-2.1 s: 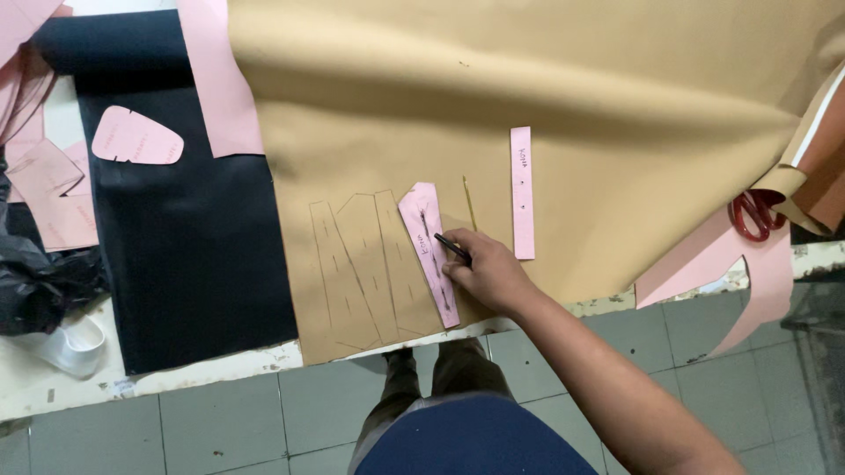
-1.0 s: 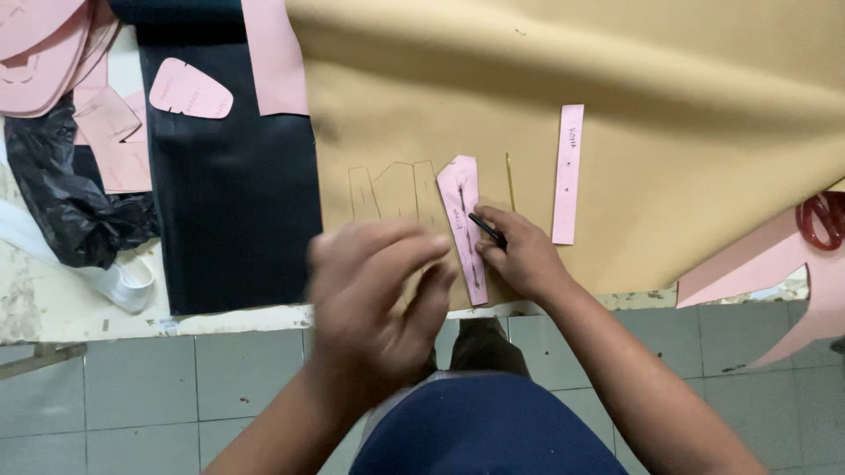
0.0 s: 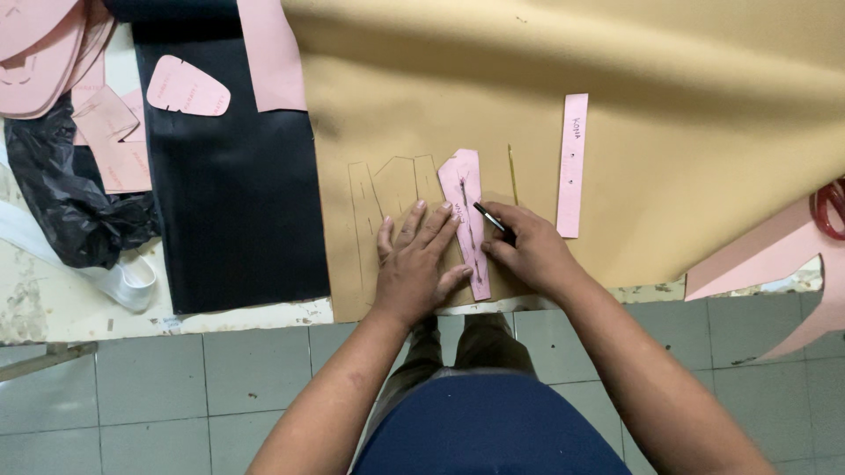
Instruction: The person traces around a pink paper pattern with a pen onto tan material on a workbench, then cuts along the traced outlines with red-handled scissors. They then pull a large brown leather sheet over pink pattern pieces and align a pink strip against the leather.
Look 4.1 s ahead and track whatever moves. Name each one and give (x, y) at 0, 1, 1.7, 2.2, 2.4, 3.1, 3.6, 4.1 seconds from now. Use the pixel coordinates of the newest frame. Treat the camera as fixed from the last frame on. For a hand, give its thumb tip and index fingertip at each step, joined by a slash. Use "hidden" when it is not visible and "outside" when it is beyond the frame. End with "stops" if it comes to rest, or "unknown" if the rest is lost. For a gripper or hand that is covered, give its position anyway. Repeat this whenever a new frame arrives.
tapered pink paper pattern: (467, 222) (468, 220) (466, 190) (471, 212) (470, 209) (471, 208) (472, 216) (473, 220)
black pen: (494, 220) (490, 218) (457, 211) (450, 146) (462, 138) (503, 135) (516, 231) (529, 311)
left hand: (469, 272)/(455, 220) (469, 273)/(466, 232) (485, 278)/(473, 246) (478, 252)/(477, 240) (477, 253)/(476, 233) (473, 256)/(478, 216) (472, 264)/(471, 225) (475, 273)/(470, 226)
right hand: (487, 245)/(485, 206) (485, 239)/(481, 207) (445, 229)/(461, 223) (435, 159)/(442, 156) (449, 151)/(454, 148) (482, 144)/(488, 138) (499, 234)/(503, 224) (510, 314)/(513, 304)

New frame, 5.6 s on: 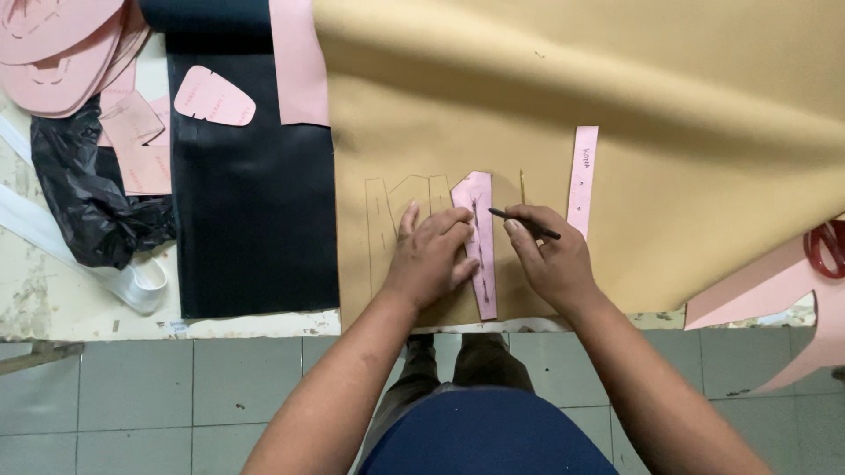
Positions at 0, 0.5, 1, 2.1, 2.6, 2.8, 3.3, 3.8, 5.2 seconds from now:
tapered pink paper pattern: (479, 243) (478, 243) (480, 243) (470, 225) (439, 226) (430, 222) (393, 218) (355, 226) (419, 245)
black pen: (526, 224) (500, 238) (516, 252) (533, 235) (528, 221) (527, 220) (496, 253) (503, 244) hidden
thin gold pen refill: (523, 193) (523, 193) (523, 193) (536, 192) (533, 189) (524, 195) (493, 228) (502, 219) (432, 261)
left hand: (474, 263)/(469, 234) (473, 265)/(465, 239) (473, 263)/(466, 238) (487, 274)/(459, 231) (416, 268)/(397, 247) (410, 264)/(396, 248) (386, 248)/(380, 242) (360, 252)/(352, 245) (413, 269)/(413, 253)
right hand: (509, 225)/(512, 211) (484, 241)/(486, 225) (498, 254)/(499, 246) (535, 241)/(534, 216) (539, 223)/(534, 218) (542, 220)/(540, 202) (507, 258)/(507, 236) (509, 252)/(517, 232) (448, 281)/(454, 269)

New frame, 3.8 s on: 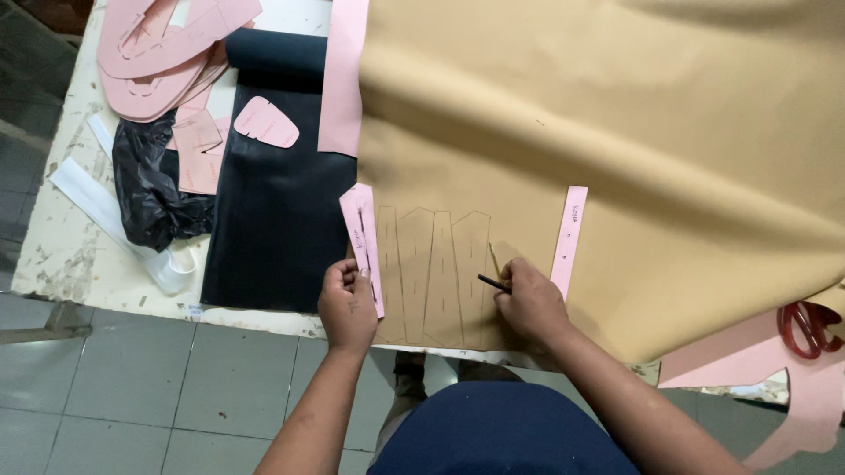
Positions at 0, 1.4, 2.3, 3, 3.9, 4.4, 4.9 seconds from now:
tapered pink paper pattern: (364, 248) (417, 272) (274, 214) (272, 206) (273, 218) stops
black pen: (495, 284) hidden (531, 282) (348, 221) hidden hidden hidden
thin gold pen refill: (495, 260) (426, 287) (273, 230) (278, 223) (285, 228) stops
red-handled scissors: (805, 326) (805, 326) (805, 326) hidden (810, 324) (801, 325) (709, 412)
large brown leather sheet with tan backing: (586, 172) (586, 172) (586, 172) (586, 172) (586, 172) (586, 172) (640, 201)
left hand: (365, 271)/(359, 265) (409, 292)/(412, 279) (274, 219)/(271, 215) (301, 254)/(292, 226) (325, 283)/(304, 260) (350, 322)/(308, 306) (355, 322)/(355, 320)
right hand: (500, 292)/(510, 275) (439, 309)/(446, 299) (530, 297)/(520, 293) (331, 241)/(347, 207) (805, 336)/(813, 329) (793, 326)/(820, 321) (680, 445)/(684, 439)

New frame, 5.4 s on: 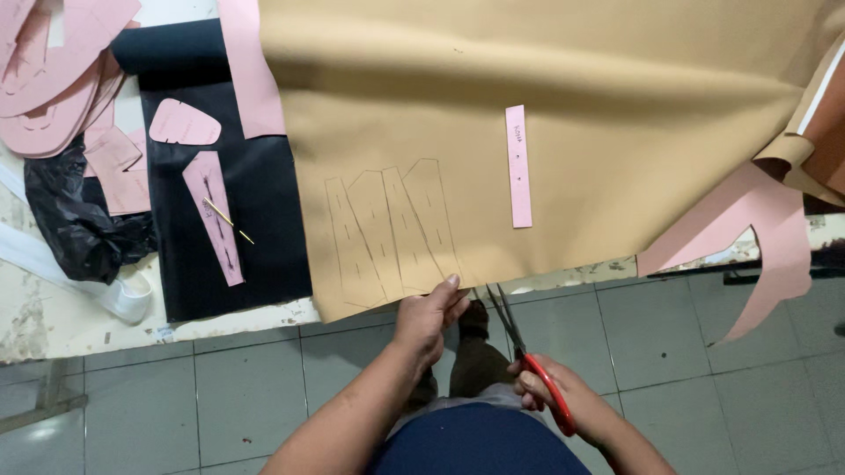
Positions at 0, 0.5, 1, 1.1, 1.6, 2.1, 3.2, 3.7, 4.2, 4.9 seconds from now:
red-handled scissors: (523, 354) (481, 332) (480, 332) (481, 333) (476, 303) (473, 284) (460, 228) (458, 222) (482, 224) (492, 150)
large brown leather sheet with tan backing: (522, 119) (520, 131) (521, 134) (522, 134) (524, 132) (526, 133) (523, 125) (521, 124) (518, 114) (500, 86)
left hand: (449, 280)/(454, 280) (457, 287)/(462, 297) (457, 288)/(462, 296) (458, 289)/(463, 296) (458, 292)/(462, 303) (458, 296)/(465, 303) (445, 303)/(447, 290) (440, 305)/(443, 298) (430, 304)/(432, 306) (418, 311)/(421, 299)
right hand: (518, 376)/(512, 374) (477, 342)/(468, 360) (477, 342)/(470, 362) (478, 343)/(472, 365) (474, 316)/(468, 342) (472, 295)/(464, 318) (462, 241)/(456, 267) (461, 238)/(457, 263) (495, 235)/(486, 269) (510, 164)/(521, 177)

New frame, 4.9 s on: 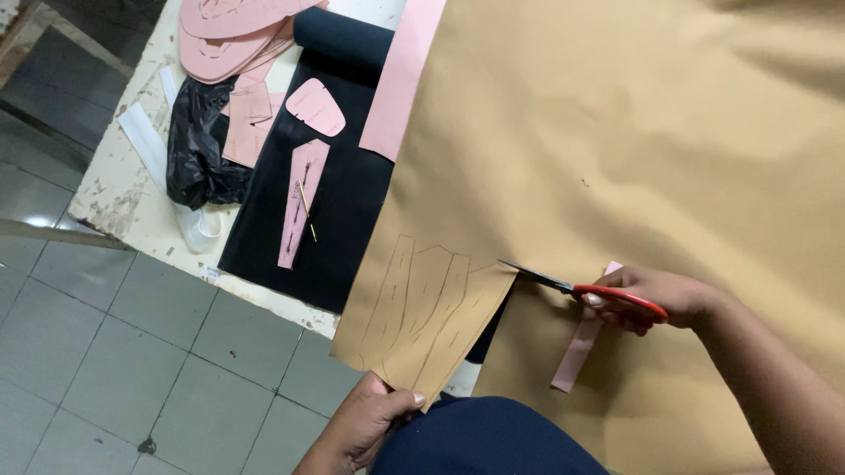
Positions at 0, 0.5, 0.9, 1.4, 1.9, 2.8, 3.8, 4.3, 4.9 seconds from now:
red-handled scissors: (577, 290) (588, 294) (615, 307) (579, 293) (578, 290) (531, 271) (485, 264) (462, 259) (420, 244)
large brown leather sheet with tan backing: (627, 211) (620, 208) (621, 205) (620, 203) (616, 201) (611, 194) (605, 191) (602, 188) (600, 184)
left hand: (419, 393)/(430, 377) (407, 388)/(412, 358) (400, 366)/(406, 336) (410, 401)/(411, 353) (417, 406)/(417, 366) (408, 411)/(415, 369) (393, 425)/(406, 378) (391, 432)/(402, 389) (378, 450)/(390, 397)
right hand: (589, 301)/(593, 317) (603, 305)/(605, 322) (634, 324)/(633, 335) (590, 302)/(596, 324) (589, 298)/(594, 323) (543, 285)/(557, 301) (490, 280)/(510, 293) (467, 272)/(490, 284) (426, 256)/(450, 271)

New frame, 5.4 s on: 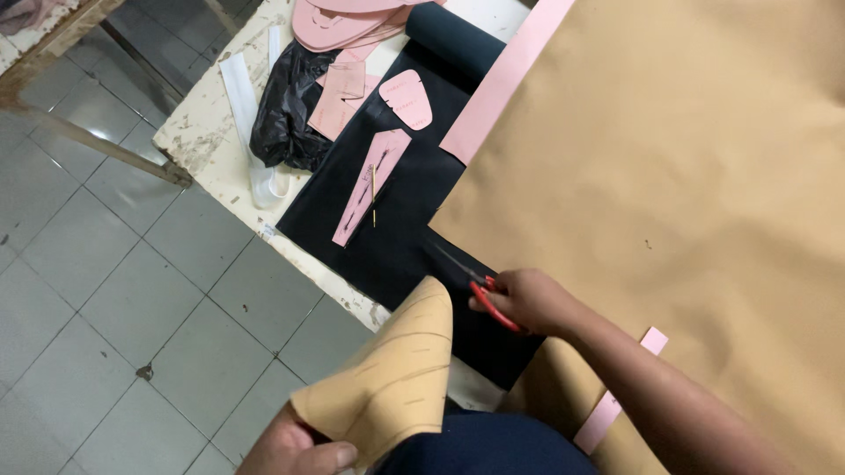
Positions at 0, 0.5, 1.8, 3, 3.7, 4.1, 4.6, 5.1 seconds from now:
narrow pink paper strip: (617, 396) (617, 396) (631, 388) (732, 421) (805, 420) (840, 420) hidden hidden
red-handled scissors: (482, 282) (480, 294) (441, 292) stops
large brown leather sheet with tan backing: (675, 244) (675, 244) (675, 244) (703, 248) (678, 218) (662, 205) (842, 363) (803, 150)
small tan leather piece with traced outlines: (389, 376) (218, 81) (340, 103) stops
left hand: (345, 442)/(350, 373) (251, 114)/(249, 81) (489, 349)/(495, 336) (580, 336)/(565, 353) (679, 338)/(669, 295) (735, 335)/(752, 314) unknown
right hand: (478, 301)/(502, 305) (487, 324)/(504, 306) (598, 397)/(649, 393) (707, 431)/(743, 399) (775, 423)/(780, 398) (749, 407)/(734, 364) outside outside

